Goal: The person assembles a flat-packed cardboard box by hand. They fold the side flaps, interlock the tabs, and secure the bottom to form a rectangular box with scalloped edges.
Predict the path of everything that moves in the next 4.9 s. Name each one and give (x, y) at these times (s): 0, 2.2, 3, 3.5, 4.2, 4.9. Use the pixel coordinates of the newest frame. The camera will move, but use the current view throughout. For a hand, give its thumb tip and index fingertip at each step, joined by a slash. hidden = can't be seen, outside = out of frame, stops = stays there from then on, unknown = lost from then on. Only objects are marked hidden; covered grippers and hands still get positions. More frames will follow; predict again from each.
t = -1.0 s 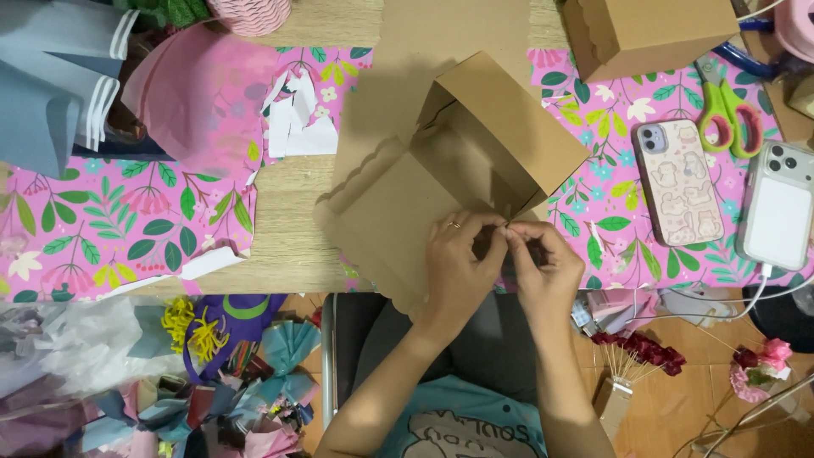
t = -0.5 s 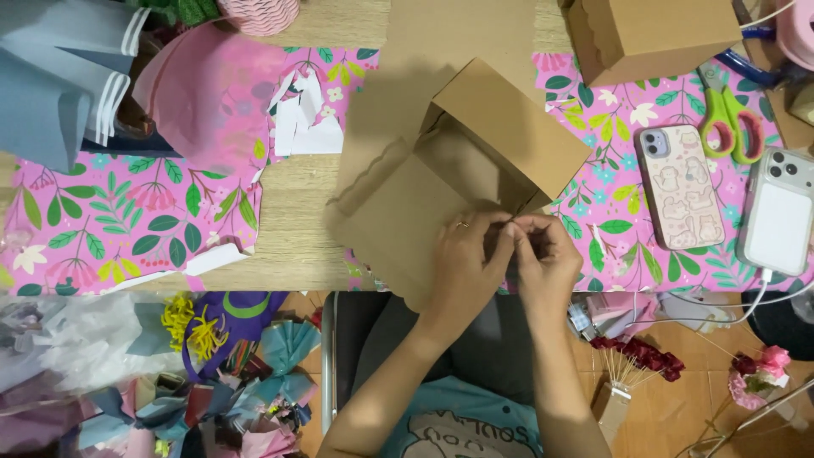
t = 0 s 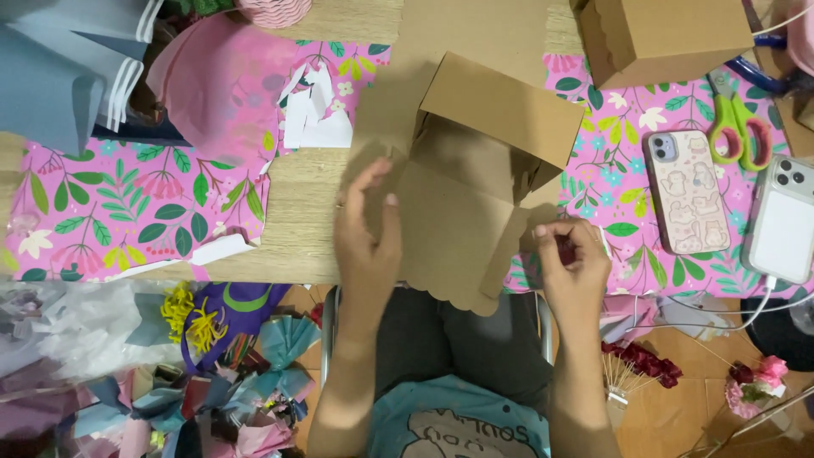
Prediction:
brown cardboard box with scalloped lid: (481, 172) (536, 177) (542, 151) (526, 144) (510, 146) (506, 164)
left hand: (391, 200)/(384, 163) (476, 251)/(489, 240) (516, 276)/(523, 264) (503, 273)/(517, 264) (494, 270)/(508, 262) (406, 240)/(414, 229)
right hand: (539, 229)/(541, 230) (563, 230)/(567, 209) (580, 240)/(580, 212) (579, 248)/(583, 216) outside (667, 238)/(663, 221)

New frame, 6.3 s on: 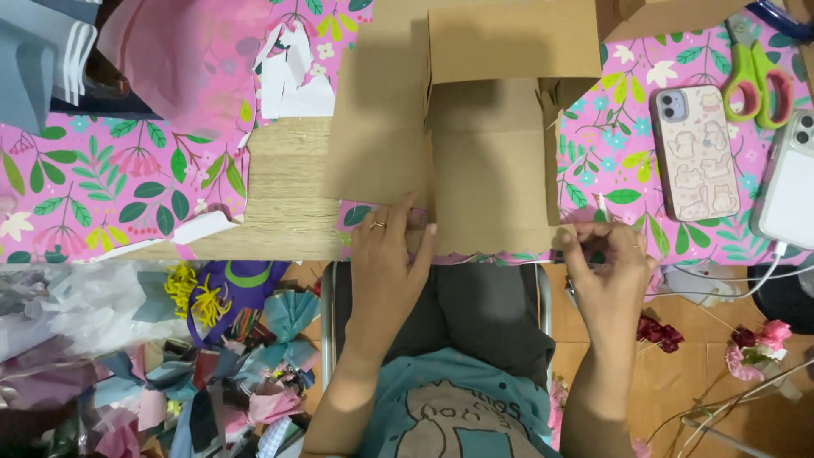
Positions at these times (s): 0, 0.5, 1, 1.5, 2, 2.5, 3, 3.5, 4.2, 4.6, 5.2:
brown cardboard box with scalloped lid: (496, 127) (493, 132) (493, 132) (490, 126) (491, 119) (492, 117) (492, 108) (473, 103) (469, 98) (464, 91) (478, 102)
left hand: (434, 227)/(420, 195) (429, 235)/(435, 205) (415, 253)/(438, 215) (428, 256)/(423, 213) (432, 238)/(422, 204) (436, 229)/(435, 188) (426, 220)/(446, 194) (504, 220)/(503, 210) (489, 213)/(499, 199) (483, 211)/(491, 196) (485, 224)/(490, 215)
right hand: (562, 237)/(578, 233) (526, 246)/(534, 235) (544, 256)/(554, 230) (551, 244)/(566, 215) (554, 233)/(567, 191) (562, 213)/(566, 195) (544, 203)/(541, 214) (523, 206)/(518, 208) (516, 205)/(512, 204) (511, 211)/(507, 206) (504, 220)/(503, 225)

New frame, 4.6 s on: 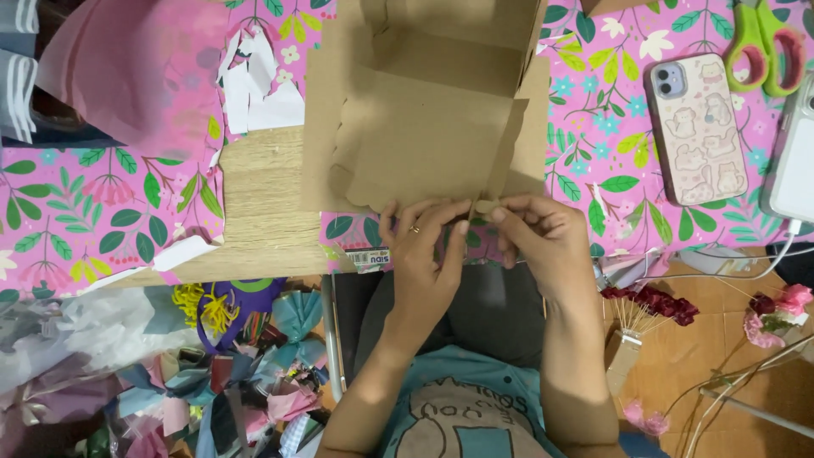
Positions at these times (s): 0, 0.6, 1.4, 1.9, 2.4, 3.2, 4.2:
brown cardboard box with scalloped lid: (435, 92) (451, 102) (456, 103) (456, 106) (456, 105) (417, 152) (424, 159)
left hand: (465, 219)/(472, 203) (467, 233)/(471, 223) (473, 235)/(473, 223) (471, 233)/(475, 226) (470, 243)/(474, 216) (428, 283)/(472, 257) (493, 234)/(509, 217)
right hand: (496, 214)/(492, 208) (491, 223)/(490, 228) (496, 223)/(492, 226) (489, 222)/(483, 226) (486, 224)/(491, 223) (565, 137)/(548, 120) (537, 222)/(535, 210)

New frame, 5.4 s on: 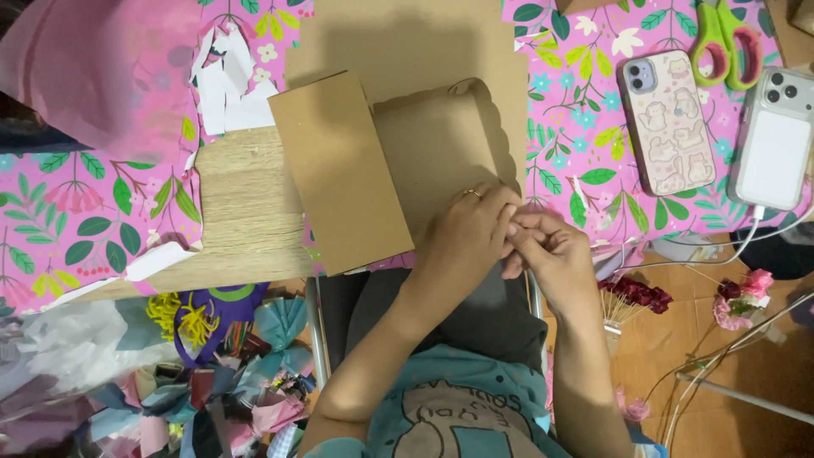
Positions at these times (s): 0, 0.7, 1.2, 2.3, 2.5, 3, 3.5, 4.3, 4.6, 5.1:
brown cardboard box with scalloped lid: (394, 172) (372, 177) (374, 182) (370, 181) (372, 181) (378, 184) (375, 185) (481, 182) (459, 211) (451, 258)
left hand: (512, 209)/(513, 208) (495, 215)/(510, 207) (483, 233)/(506, 222) (490, 256)/(512, 243) (482, 246)/(497, 230) (491, 254)/(500, 240) (484, 246)/(487, 239) (408, 247)/(423, 226) (348, 215)/(358, 214) (374, 315)/(359, 286)
right hand: (509, 225)/(506, 224) (516, 229)/(509, 226) (514, 248)/(513, 256) (512, 246)/(512, 256) (507, 255)/(504, 248) (505, 243)/(535, 241) (505, 243)/(525, 231) (583, 225)/(617, 182) (536, 228)/(534, 180) (526, 296)/(520, 243)

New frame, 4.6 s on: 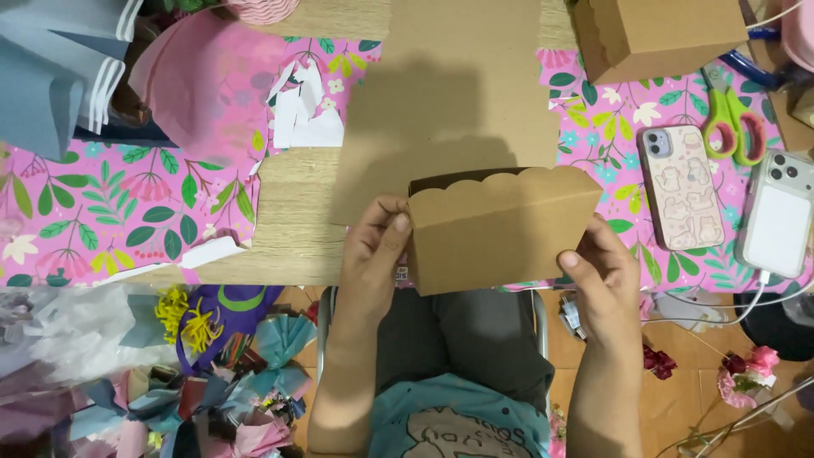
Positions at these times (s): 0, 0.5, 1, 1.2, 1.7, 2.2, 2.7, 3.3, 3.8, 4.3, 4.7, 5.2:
brown cardboard box with scalloped lid: (499, 229) (491, 267) (515, 233) (514, 232) (512, 231) (514, 241) (509, 242) (514, 239) (512, 241) (512, 236) (508, 235) (507, 241)
left hand: (404, 218)/(410, 220) (422, 306)/(409, 281) (457, 302)/(428, 272) (457, 297)/(431, 264) (458, 297)/(427, 261) (468, 305)/(440, 267) (464, 305)/(435, 266) (463, 308)/(438, 264) (456, 308)/(430, 268) (454, 302)/(437, 262) (447, 288)/(451, 261) (470, 305)/(440, 213)
right hand: (565, 253)/(564, 212) (554, 312)/(551, 263) (569, 280)/(593, 243) (568, 283)/(599, 251) (577, 283)/(606, 231) (578, 302)/(597, 253) (578, 291)/(604, 250) (587, 284)/(609, 246) (583, 288)/(607, 244) (583, 288)/(607, 245) (582, 286)/(601, 238) (581, 286)/(596, 246)

